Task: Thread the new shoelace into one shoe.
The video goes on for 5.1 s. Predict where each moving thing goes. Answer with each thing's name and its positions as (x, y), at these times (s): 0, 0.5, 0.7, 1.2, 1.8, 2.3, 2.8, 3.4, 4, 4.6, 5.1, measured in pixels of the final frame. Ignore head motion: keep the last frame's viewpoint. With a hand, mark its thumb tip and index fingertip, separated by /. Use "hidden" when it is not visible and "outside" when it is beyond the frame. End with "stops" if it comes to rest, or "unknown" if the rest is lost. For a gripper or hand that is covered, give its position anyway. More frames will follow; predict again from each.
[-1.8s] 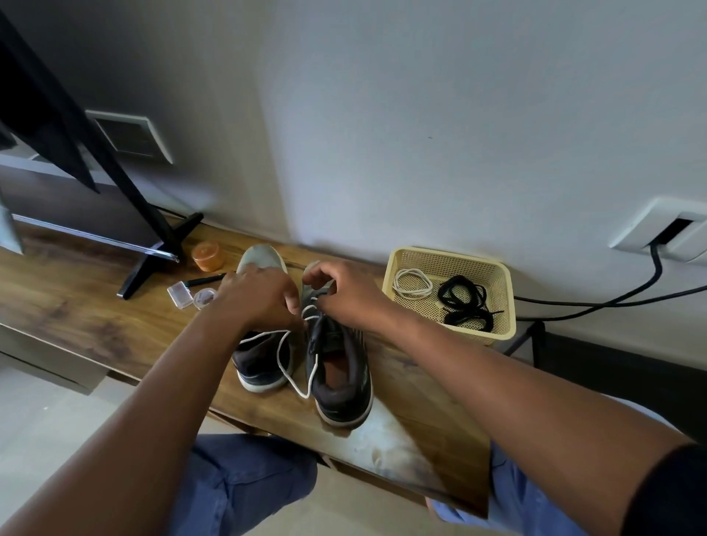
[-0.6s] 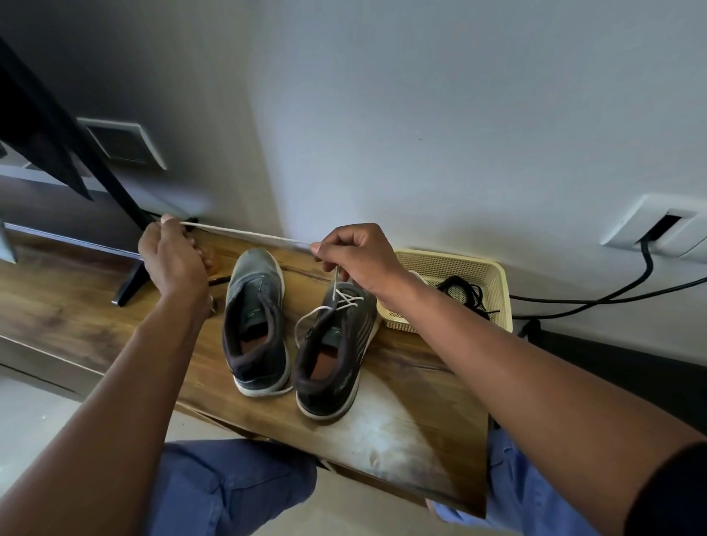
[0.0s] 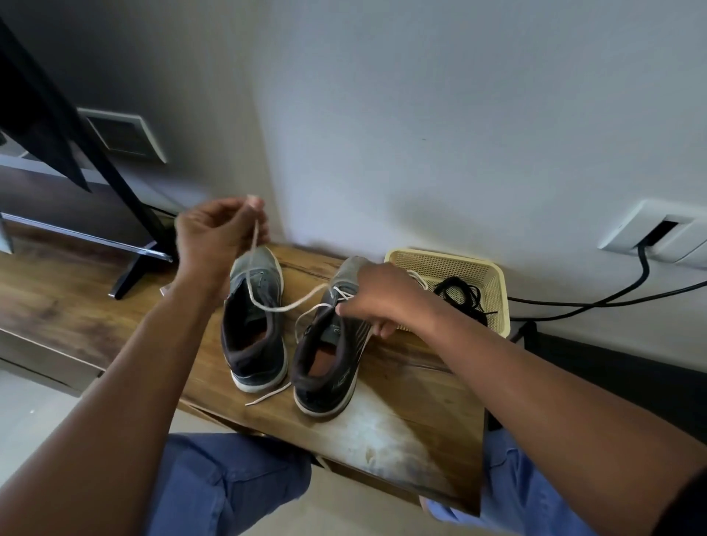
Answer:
white shoelace: (309, 294) (327, 304) (338, 295) (340, 296) (341, 299) (338, 299) (339, 298) (326, 301) (322, 301) (327, 296) (322, 296)
left hand: (259, 204)/(260, 210) (332, 297)/(330, 298) (335, 290)/(331, 294) (338, 297)/(332, 308) (338, 300)/(335, 303) (340, 301)/(330, 311) (338, 303)/(329, 308) (337, 317)/(347, 304) (348, 328)/(338, 300) (336, 332)/(331, 291) (314, 314)/(299, 322)
right hand: (346, 304)/(363, 305) (348, 312)/(350, 312) (365, 304)/(353, 305) (374, 308)/(359, 305) (367, 310)/(356, 309) (350, 304)/(347, 308) (344, 298)/(354, 295) (341, 278)/(349, 272) (349, 290)/(360, 286) (369, 231)/(363, 244) (324, 275)/(319, 278)

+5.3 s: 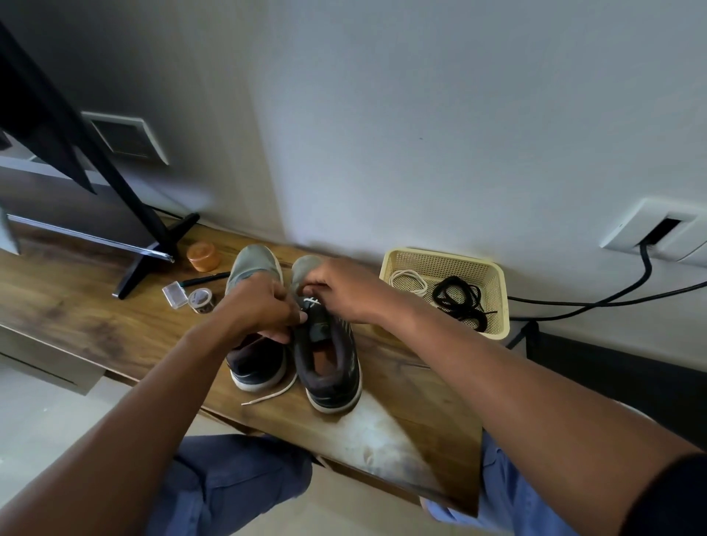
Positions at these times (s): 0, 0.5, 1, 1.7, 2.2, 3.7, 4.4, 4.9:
left hand: (298, 320)/(295, 319) (287, 320)/(290, 318) (288, 319)/(291, 316) (286, 314)/(295, 316) (290, 325)/(301, 319) (288, 309)/(296, 314) (219, 222)/(218, 220) (296, 297)/(291, 294)
right hand: (310, 289)/(306, 292) (316, 305)/(313, 309) (312, 307)/(311, 318) (305, 310)/(305, 317) (311, 311)/(313, 322) (296, 314)/(311, 305) (308, 318)/(325, 283) (312, 319)/(320, 288)

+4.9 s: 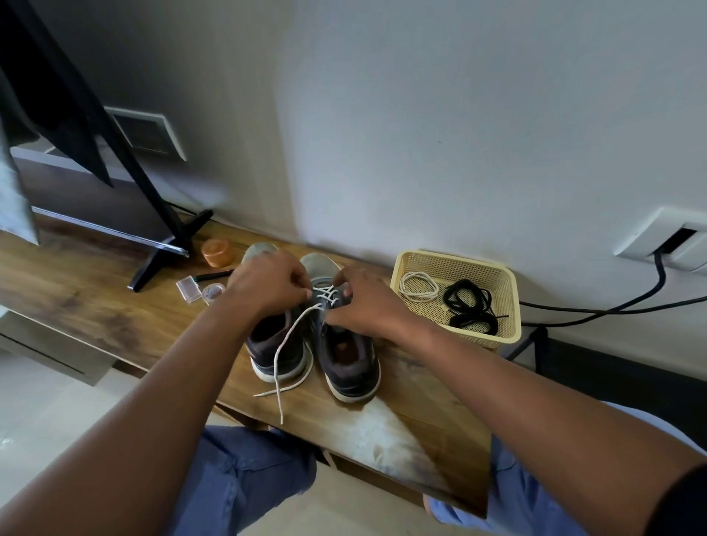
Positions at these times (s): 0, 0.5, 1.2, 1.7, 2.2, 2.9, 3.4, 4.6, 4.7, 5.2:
white shoelace: (320, 302) (325, 298) (327, 298) (327, 298) (335, 294) (338, 296) (337, 290) (338, 299) (338, 299) (330, 298)
left hand: (312, 293)/(307, 291) (319, 292)/(301, 301) (253, 157)/(250, 199) (340, 251)/(332, 253) (324, 227)/(330, 222) (343, 284)/(338, 287) (337, 295)/(335, 301) (345, 308)/(341, 310) (345, 307)/(341, 310) (338, 306)/(343, 308)
right hand: (327, 316)/(334, 285) (342, 321)/(347, 306) (346, 319)/(347, 305) (341, 312)/(344, 307) (359, 306)/(356, 304) (365, 304)/(353, 301) (360, 303)/(352, 300) (364, 306)/(352, 302) (363, 306)/(351, 302) (353, 309)/(338, 301)

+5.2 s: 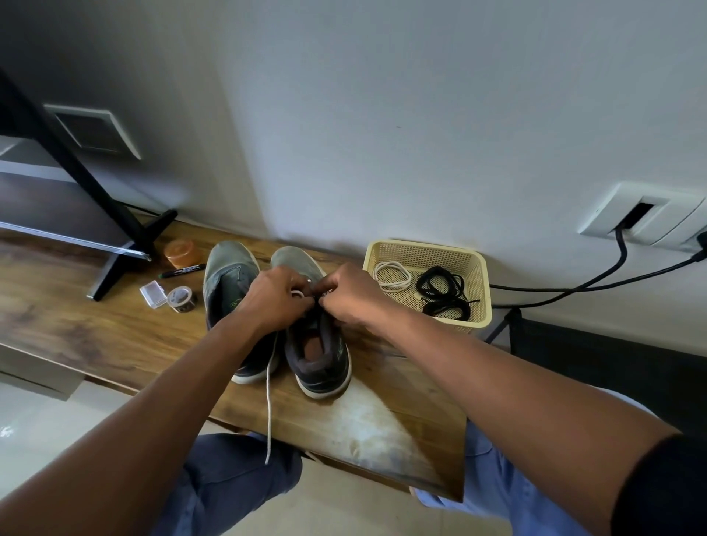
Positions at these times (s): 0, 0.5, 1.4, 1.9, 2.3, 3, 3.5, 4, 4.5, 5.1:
left hand: (307, 301)/(313, 302) (313, 310)/(305, 295) (322, 323)/(313, 282) (296, 305)/(280, 305) (269, 307)/(272, 307) (276, 305)/(280, 308) (276, 301)/(279, 304) (275, 302)/(280, 304) (280, 302)/(279, 305) (289, 302)/(285, 304)
right hand: (323, 303)/(307, 296) (324, 297)/(321, 302) (386, 196)/(376, 186) (301, 283)/(297, 281) (290, 305)/(292, 305) (301, 295)/(309, 301) (291, 299)/(296, 301) (297, 300)/(300, 300) (296, 301)/(298, 304) (298, 301)/(306, 305)

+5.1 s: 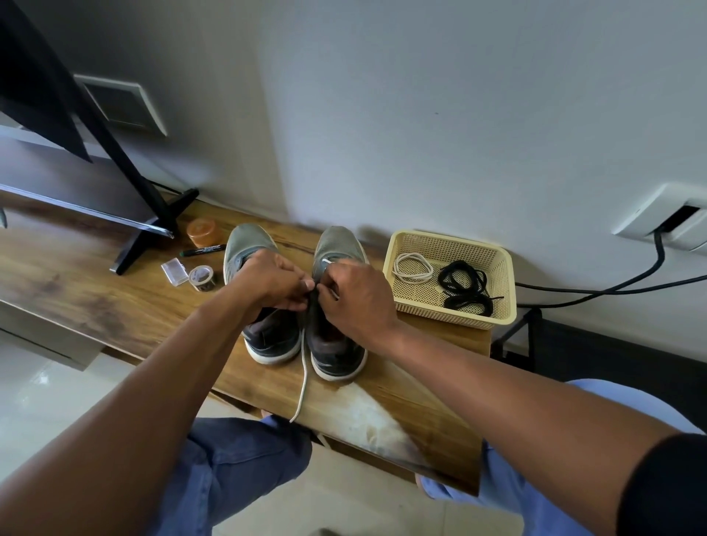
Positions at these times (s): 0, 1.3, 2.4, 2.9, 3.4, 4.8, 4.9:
white shoelace: (326, 279) (312, 287) (315, 283) stops
right hand: (321, 286)/(329, 292) (316, 295)/(324, 288) (314, 293)/(318, 271) (322, 292)/(320, 273) (331, 294)/(325, 279) stops

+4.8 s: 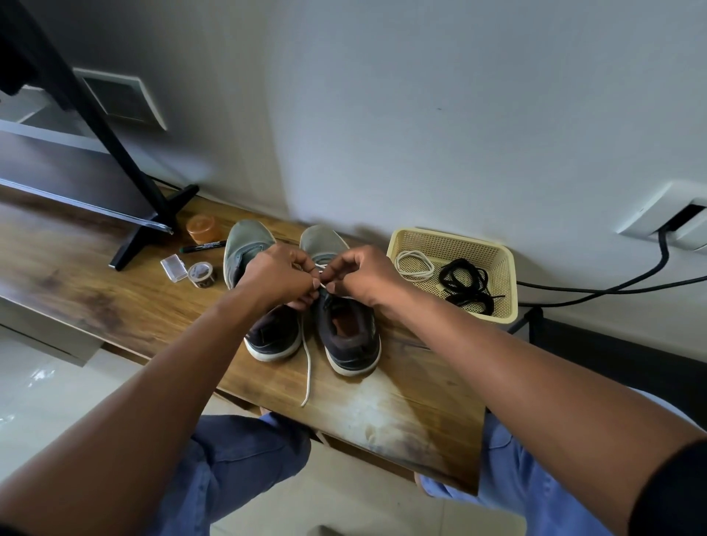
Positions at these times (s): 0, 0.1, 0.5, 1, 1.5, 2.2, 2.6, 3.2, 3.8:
white shoelace: (320, 281) (321, 281) (323, 280) (319, 275) (327, 280) (324, 275) (319, 273) (329, 265) (326, 267)
left hand: (310, 281)/(314, 284) (310, 282)/(313, 284) (319, 287)/(315, 288) (288, 253)/(294, 250) (321, 277)/(315, 277) (305, 270)/(303, 267) (310, 248)/(299, 272) (263, 187)/(274, 215) (277, 173)/(288, 171)
right hand: (329, 292)/(325, 279) (328, 291)/(325, 279) (331, 290)/(326, 278) (333, 292)/(326, 283) (331, 286)/(324, 276) (332, 294)/(331, 263) (343, 305)/(338, 268) (330, 218)/(327, 231) (332, 247)/(322, 249)

